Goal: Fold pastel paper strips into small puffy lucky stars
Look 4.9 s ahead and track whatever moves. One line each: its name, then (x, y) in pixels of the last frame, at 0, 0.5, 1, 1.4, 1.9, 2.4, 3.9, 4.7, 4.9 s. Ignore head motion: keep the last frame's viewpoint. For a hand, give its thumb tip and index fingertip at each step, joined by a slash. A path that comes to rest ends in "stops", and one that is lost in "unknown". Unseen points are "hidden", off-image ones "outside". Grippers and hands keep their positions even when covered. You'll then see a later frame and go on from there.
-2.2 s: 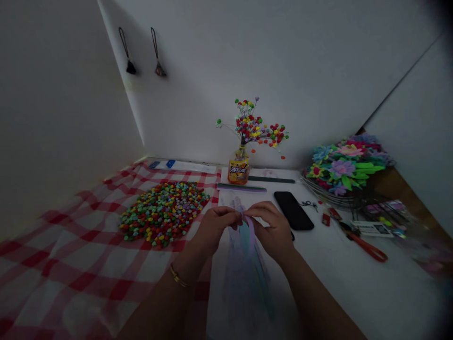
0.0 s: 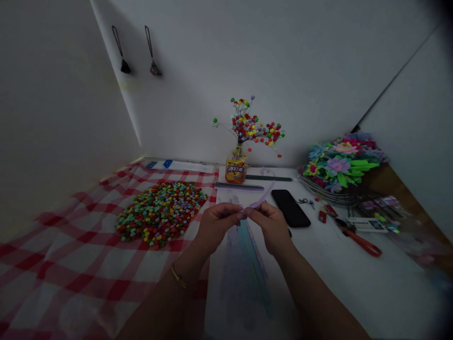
left hand: (244, 217)/(242, 212) (241, 214)/(241, 210) (237, 208)/(241, 218) (236, 211)/(235, 216) (239, 212)/(239, 216) (241, 214)/(242, 216) stops

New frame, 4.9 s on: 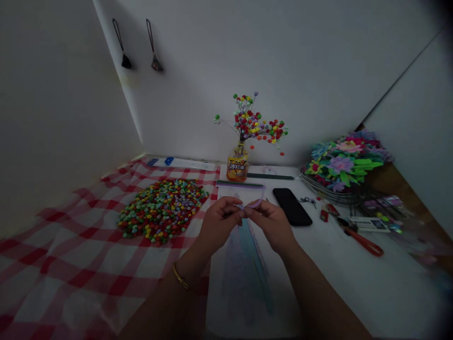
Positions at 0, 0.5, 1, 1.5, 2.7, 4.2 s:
left hand: (245, 213)/(242, 206) (244, 209)/(243, 214) (239, 213)/(238, 216) (240, 211)/(239, 214) (248, 218)/(245, 215) (245, 213)/(244, 206)
right hand: (248, 210)/(246, 210) (252, 209)/(250, 210) (250, 214)/(244, 209) (246, 214)/(244, 213) (251, 210)/(256, 214) (249, 210)/(246, 210)

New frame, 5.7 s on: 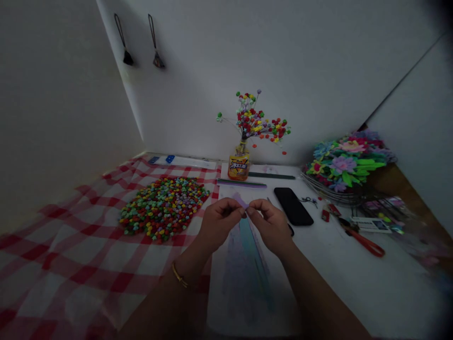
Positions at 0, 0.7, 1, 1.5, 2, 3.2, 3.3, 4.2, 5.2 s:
left hand: (245, 210)/(243, 214) (251, 217)/(250, 218) (248, 221)/(249, 222) (252, 219)/(249, 214) (251, 217)/(247, 216) (249, 214)/(248, 217) (249, 213)/(247, 216) (242, 209)/(246, 221) (245, 213)/(245, 213)
right hand: (249, 209)/(248, 211) (252, 209)/(253, 211) (250, 213)/(252, 212) (251, 208)/(251, 209) (252, 210)/(255, 213) (252, 208)/(256, 215) (251, 209)/(253, 214) (256, 216)/(250, 216) (250, 213)/(250, 213)

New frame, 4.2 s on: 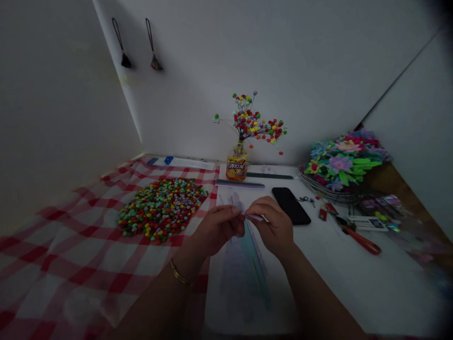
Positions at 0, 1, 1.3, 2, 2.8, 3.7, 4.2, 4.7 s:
left hand: (238, 209)/(242, 221) (242, 212)/(242, 213) (244, 215)/(244, 212) (242, 217)/(243, 211) (240, 214)/(241, 210) (241, 218)/(242, 210) (240, 221)/(241, 213) (243, 223)/(244, 215)
right hand: (252, 216)/(246, 216) (246, 213)/(246, 213) (247, 213)/(248, 214) (252, 214)/(255, 208) (252, 217)/(254, 213) (247, 220)/(249, 217) (249, 219)/(250, 212) (247, 221)/(250, 219)

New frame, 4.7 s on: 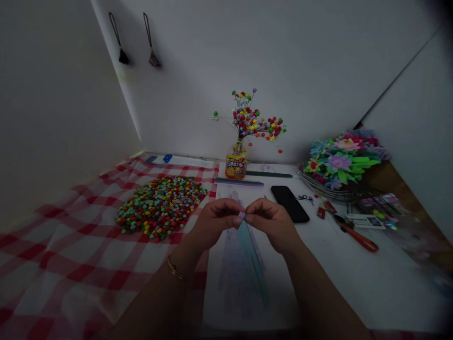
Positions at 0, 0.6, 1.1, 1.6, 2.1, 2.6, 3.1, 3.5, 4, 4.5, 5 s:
lavender paper strip: (242, 215) (242, 217) (243, 224) (245, 228) (244, 231) (240, 226) (241, 222) (241, 223) (240, 223) (242, 209) (242, 208)
left hand: (241, 221)/(242, 213) (242, 224)/(242, 215) (242, 232)/(244, 226) (243, 235)/(244, 235) (243, 236)/(245, 238) (238, 219)/(242, 229) (239, 224)/(242, 227) (237, 223)/(240, 229) (238, 224)/(241, 228) (245, 217)/(244, 203) (244, 214)/(242, 207)
right hand: (245, 219)/(248, 217) (244, 219)/(250, 215) (244, 221)/(240, 217) (245, 218)/(246, 222) (249, 214)/(253, 214) (245, 224)/(247, 222) (245, 219)/(247, 218) (245, 217)/(247, 221) (244, 221)/(244, 220) (246, 207)/(247, 210) (247, 207)/(247, 210)

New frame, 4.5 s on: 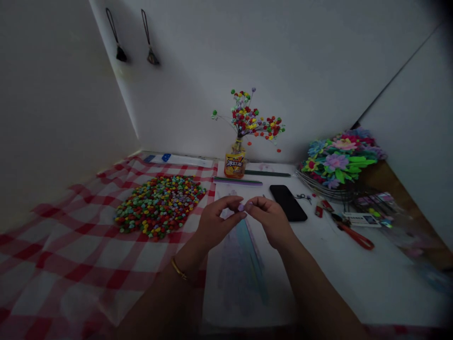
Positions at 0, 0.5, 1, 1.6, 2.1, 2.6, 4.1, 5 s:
left hand: (244, 216)/(243, 202) (244, 213)/(242, 206) (241, 207)/(242, 208) (241, 206)/(241, 209) (243, 208)/(240, 208) (241, 213)/(242, 215) (241, 210)/(240, 202) (243, 212)/(241, 204)

